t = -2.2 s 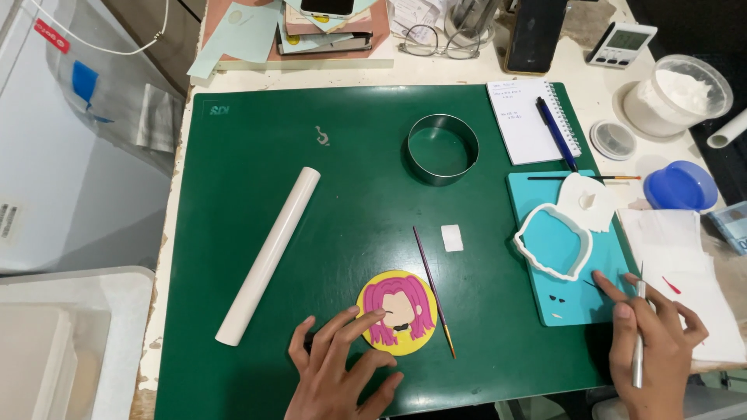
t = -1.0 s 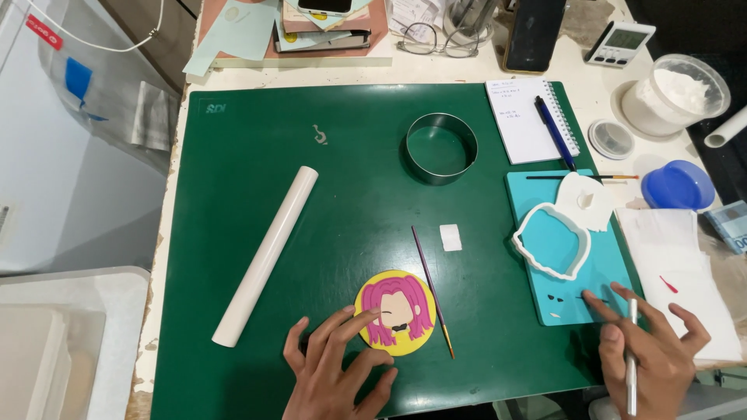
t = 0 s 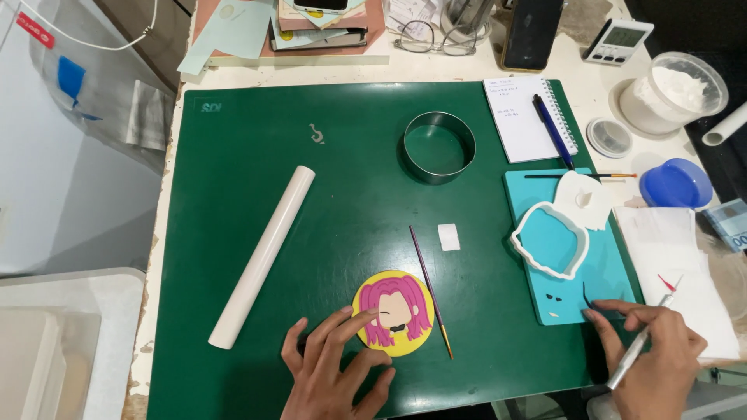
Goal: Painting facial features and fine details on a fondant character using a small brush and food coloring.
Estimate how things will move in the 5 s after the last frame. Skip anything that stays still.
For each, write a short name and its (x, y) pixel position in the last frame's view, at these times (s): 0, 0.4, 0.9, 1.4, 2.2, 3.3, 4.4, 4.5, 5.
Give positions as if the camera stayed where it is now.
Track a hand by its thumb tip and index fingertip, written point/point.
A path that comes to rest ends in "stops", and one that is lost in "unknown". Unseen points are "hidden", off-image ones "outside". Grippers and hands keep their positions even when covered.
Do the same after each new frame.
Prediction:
silver craft knife: (643, 336) (647, 319) (600, 341) (597, 338) (591, 342) (611, 370) (613, 379) (582, 385) (477, 354)
left hand: (393, 373)/(380, 360) (392, 372)/(380, 361) (392, 372)/(380, 358) (392, 371)/(380, 357) (393, 372)/(380, 357) (392, 369)/(381, 360) (388, 366)/(381, 342) (386, 360)/(378, 330) (405, 357)/(378, 309)
right hand: (591, 313)/(633, 330) (620, 306)/(635, 319) (590, 309)/(603, 303) (590, 309)/(602, 318) (587, 315)/(596, 323) (598, 340)/(594, 306) (590, 362)/(595, 354) (543, 361)/(549, 356) (437, 339)/(442, 338)

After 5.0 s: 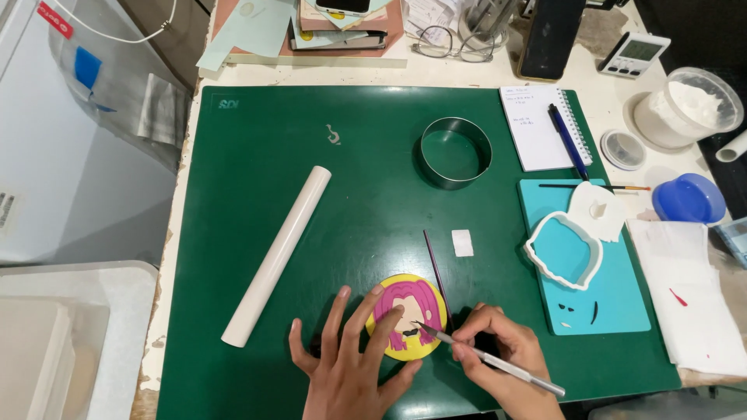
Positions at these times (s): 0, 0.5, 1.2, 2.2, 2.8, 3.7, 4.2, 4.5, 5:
silver craft knife: (493, 359) (490, 357) (488, 357) (492, 351) (495, 341) stops
left hand: (419, 359)/(394, 311) (419, 363)/(403, 312) (423, 363)/(410, 315) (420, 359)/(410, 317) (420, 360)/(410, 312) (418, 360)/(406, 320) (420, 360)/(409, 311) (421, 361)/(398, 310) (420, 361)/(409, 316)
right hand: (452, 343)/(457, 341) (451, 334)/(453, 337) (449, 334)/(452, 337) (451, 332)/(443, 327) stops

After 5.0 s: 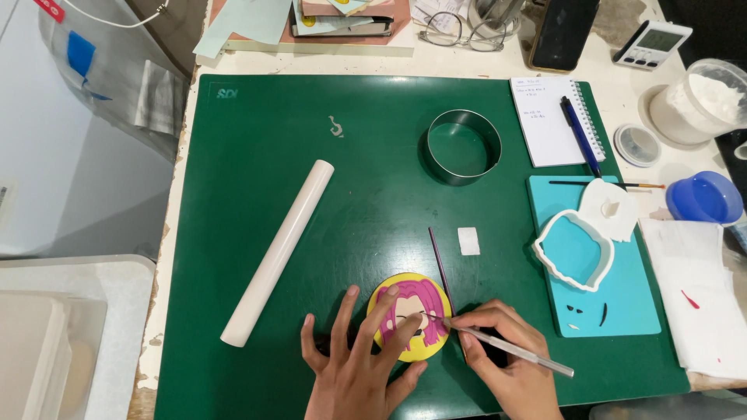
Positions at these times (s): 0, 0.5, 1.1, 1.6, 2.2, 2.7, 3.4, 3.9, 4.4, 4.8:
silver craft knife: (501, 344) (502, 342) (504, 342) (529, 335) (488, 291) (489, 293) (495, 299) stops
lump of black fondant: (322, 345) (322, 345) (322, 345) hidden hidden (346, 340) (421, 385) outside (537, 418) outside
left hand: (425, 362)/(414, 316) (424, 362)/(414, 313) (419, 357)/(408, 319) (409, 353)/(397, 319) (405, 350)/(392, 316) (356, 354)/(348, 320) unknown
right hand: (460, 331)/(450, 324) (461, 328)/(452, 323) (463, 328)/(451, 324) (487, 321)/(475, 305) (494, 319)/(503, 323) (474, 355)/(467, 338) outside/(429, 400) (617, 317)/(616, 316) outside/(536, 398) outside/(551, 419)

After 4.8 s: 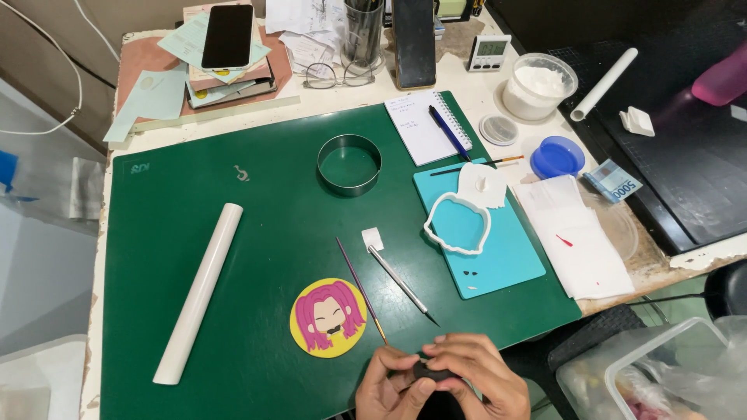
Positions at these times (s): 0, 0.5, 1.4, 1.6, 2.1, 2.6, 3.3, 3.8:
lump of black fondant: (430, 370) (431, 370) (422, 362) (402, 356) (425, 367) (462, 353) (483, 371) (648, 366)
small black fondant ball: hidden hidden hidden (485, 314) hidden hidden (473, 286) (473, 286)
left hand: (429, 374)/(414, 367) (428, 377)/(412, 360) (419, 372)/(413, 358) (402, 364)/(395, 352) (420, 371)/(416, 351) (447, 352)/(436, 341) (471, 375)/(458, 355) (495, 363)/(504, 356)
right hand: (437, 373)/(428, 361) (446, 374)/(441, 359) (473, 337)/(471, 331) (492, 317)/(489, 304) (521, 261)/(502, 238) (521, 276)/(512, 242) (557, 322)/(535, 290) (619, 358)/(610, 345)

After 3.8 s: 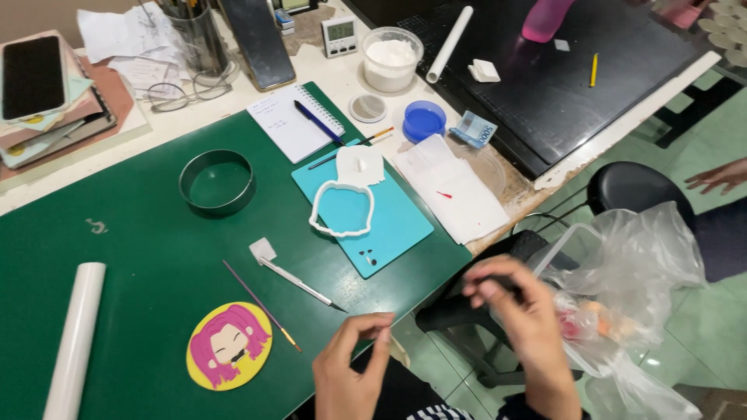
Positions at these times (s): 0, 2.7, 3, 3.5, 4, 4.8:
small red fondant sliver: (445, 195) (431, 200) (435, 197) (431, 197) (388, 235) (385, 231)
right hand: (488, 287)/(479, 279) (429, 205)/(431, 197) (436, 202)/(435, 200) (431, 204)/(428, 201) (417, 245)/(378, 227) (432, 259)/(375, 216)

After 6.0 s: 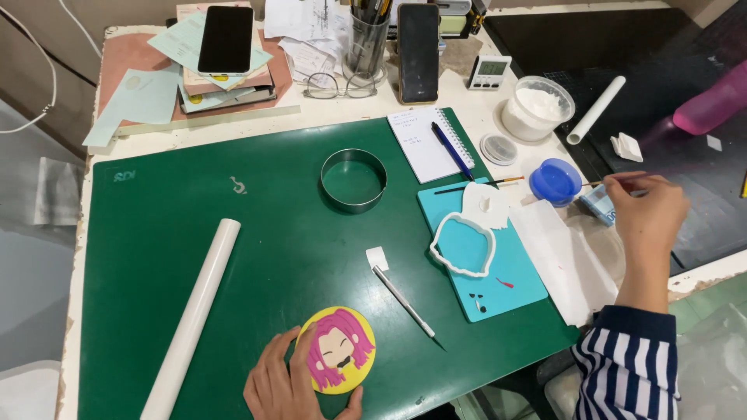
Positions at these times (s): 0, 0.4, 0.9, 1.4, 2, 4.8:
silver craft knife: (407, 306) (407, 306) (407, 306) (407, 306) (407, 306) (545, 295)
purple paintbrush: (642, 174) (643, 174) (597, 222) (399, 342) (397, 308) (452, 291)
yellow fondant disc with pink-haired character: (335, 350) (335, 351) (337, 351) (336, 353) (336, 351) (369, 318)
right hand: (612, 182)/(609, 189) (606, 189)/(599, 190) (545, 233)/(544, 235) (362, 354)/(359, 340) (382, 342)/(381, 343) (541, 292)/(536, 290)

